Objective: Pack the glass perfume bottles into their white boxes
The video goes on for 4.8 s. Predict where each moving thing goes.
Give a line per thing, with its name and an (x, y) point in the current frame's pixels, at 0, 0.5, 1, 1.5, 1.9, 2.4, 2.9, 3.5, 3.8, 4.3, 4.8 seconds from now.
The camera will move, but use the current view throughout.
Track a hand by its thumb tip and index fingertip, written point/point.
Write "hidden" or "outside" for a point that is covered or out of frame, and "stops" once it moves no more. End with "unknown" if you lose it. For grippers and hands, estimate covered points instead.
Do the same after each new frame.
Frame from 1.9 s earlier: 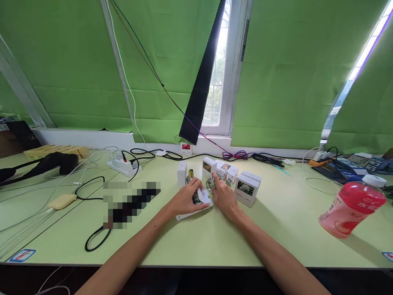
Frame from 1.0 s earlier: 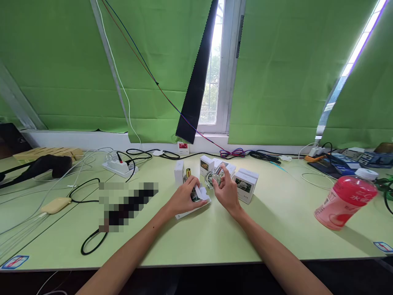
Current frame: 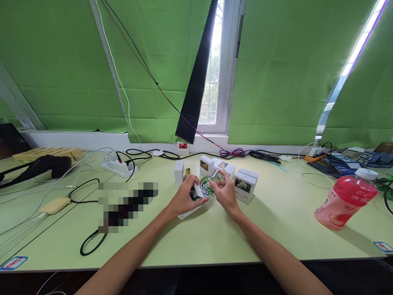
right hand: (211, 181)/(216, 170) (211, 181)/(216, 172) (209, 184)/(214, 174) (208, 183)/(215, 173) (208, 183)/(215, 172) (211, 181)/(217, 172) (210, 182)/(217, 174) (212, 180)/(219, 178) (213, 179)/(220, 181) stops

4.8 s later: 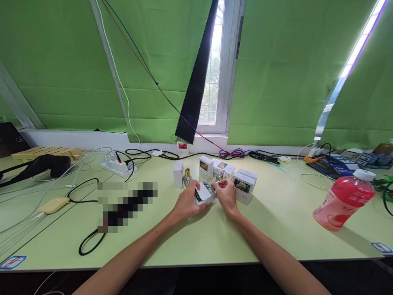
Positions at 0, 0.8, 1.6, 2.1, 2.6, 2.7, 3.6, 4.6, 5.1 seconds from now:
left hand: (207, 205)/(199, 192) (208, 206)/(199, 193) (208, 205)/(199, 192) (207, 205)/(199, 193) (208, 205)/(199, 192) (208, 205)/(199, 192) (209, 202)/(198, 191) (207, 194)/(195, 181) (198, 184)/(195, 180)
right hand: (214, 182)/(219, 185) (212, 183)/(217, 186) (212, 182)/(214, 191) (211, 181)/(211, 192) (211, 178)/(211, 194) (210, 179)/(210, 195) (214, 176)/(213, 187) (213, 178)/(210, 182) unknown

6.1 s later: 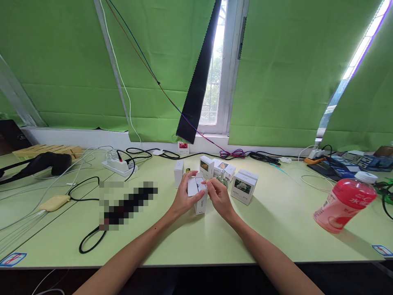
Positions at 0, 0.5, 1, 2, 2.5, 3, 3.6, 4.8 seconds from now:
left hand: (204, 189)/(198, 173) (202, 186)/(199, 179) (201, 186)/(200, 182) (202, 188)/(194, 165) (199, 186)/(205, 178) (198, 183)/(205, 181) (193, 186)/(199, 182) (197, 185)/(201, 182)
right hand: (208, 182)/(200, 186) (207, 181)/(199, 186) (204, 185)/(202, 181) (204, 185)/(200, 181) (211, 177)/(205, 182) (209, 179)/(208, 183) stops

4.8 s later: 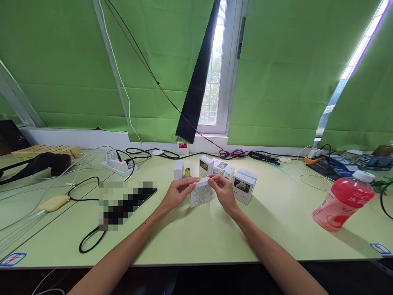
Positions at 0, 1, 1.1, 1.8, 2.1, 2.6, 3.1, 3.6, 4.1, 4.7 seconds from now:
white perfume box with green picture: (200, 193) (200, 193) (200, 193) (200, 192) (200, 192) (201, 192) (202, 184) (199, 172) (199, 172) (197, 168)
white perfume box with portrait picture: (223, 168) (223, 168) (223, 168) (223, 168) (223, 168) (223, 168) (223, 168) (221, 166) (223, 165) (225, 155)
left hand: (196, 185)/(201, 182) (197, 182)/(200, 181) (197, 182)/(200, 181) (198, 184)/(202, 182) (197, 183)/(203, 183) (199, 199)/(209, 182) (207, 189)/(209, 172) (203, 174)/(204, 165) (203, 166)/(200, 164) (192, 196)/(188, 203)
right hand: (209, 179)/(209, 183) (208, 179)/(211, 183) (208, 179)/(211, 183) (207, 180)/(212, 179) (208, 180)/(211, 179) (210, 178)/(210, 178) (218, 177)/(217, 176) (221, 157)/(218, 153) (220, 172)/(219, 160) (225, 162)/(226, 149)

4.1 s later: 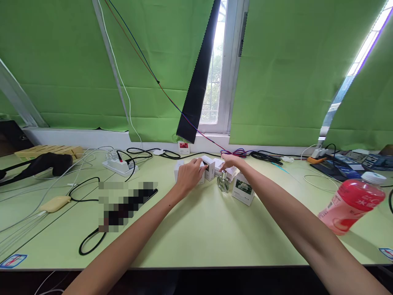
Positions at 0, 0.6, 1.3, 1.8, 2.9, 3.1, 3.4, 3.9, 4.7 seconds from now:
white perfume box with portrait picture: (224, 166) (226, 155) (189, 208) (187, 211) (190, 213) (190, 214) (190, 214) (187, 213) (185, 211)
glass perfume bottle with gold cap: (187, 178) (187, 178) (187, 178) (187, 178) (190, 182) (194, 185) (200, 188) (202, 190) (203, 190)
left hand: (204, 167)/(201, 164) (193, 197)/(189, 204) (178, 184)/(179, 191) (191, 195)/(189, 196) (202, 227)/(211, 204) (203, 221)/(203, 209) (201, 215)/(197, 209) (198, 214)/(199, 208) (200, 208)/(195, 206)
right hand: (221, 172)/(221, 160) (226, 163)/(227, 149) (199, 219)/(189, 193) (197, 193)/(190, 186) (195, 182)/(190, 171) (200, 186)/(192, 175) (206, 188)/(197, 181) (203, 193)/(201, 187) (202, 189)/(202, 184)

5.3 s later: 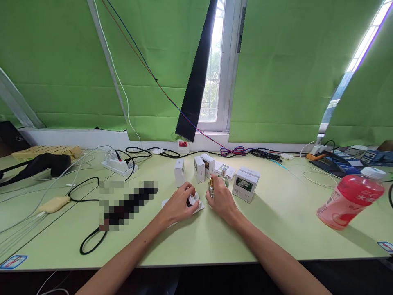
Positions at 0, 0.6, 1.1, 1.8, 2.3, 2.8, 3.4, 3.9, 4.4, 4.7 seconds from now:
white perfume box with portrait picture: (184, 208) (185, 207) (185, 208) (186, 208) (187, 208) (189, 206) stops
glass perfume bottle with gold cap: (211, 187) (212, 186) (208, 187) (204, 194) (203, 195) (203, 193) stops
left hand: (198, 200)/(195, 200) (200, 202)/(195, 195) (200, 205)/(196, 197) (201, 205)/(196, 197) (203, 205)/(196, 197) (204, 202)/(196, 193) (205, 196)/(195, 189) (202, 210)/(196, 195) stops
right hand: (209, 191)/(209, 175) (211, 189)/(211, 176) (209, 185)/(213, 173) (204, 192)/(210, 184) (201, 193)/(210, 186) (202, 190)/(211, 185) stops

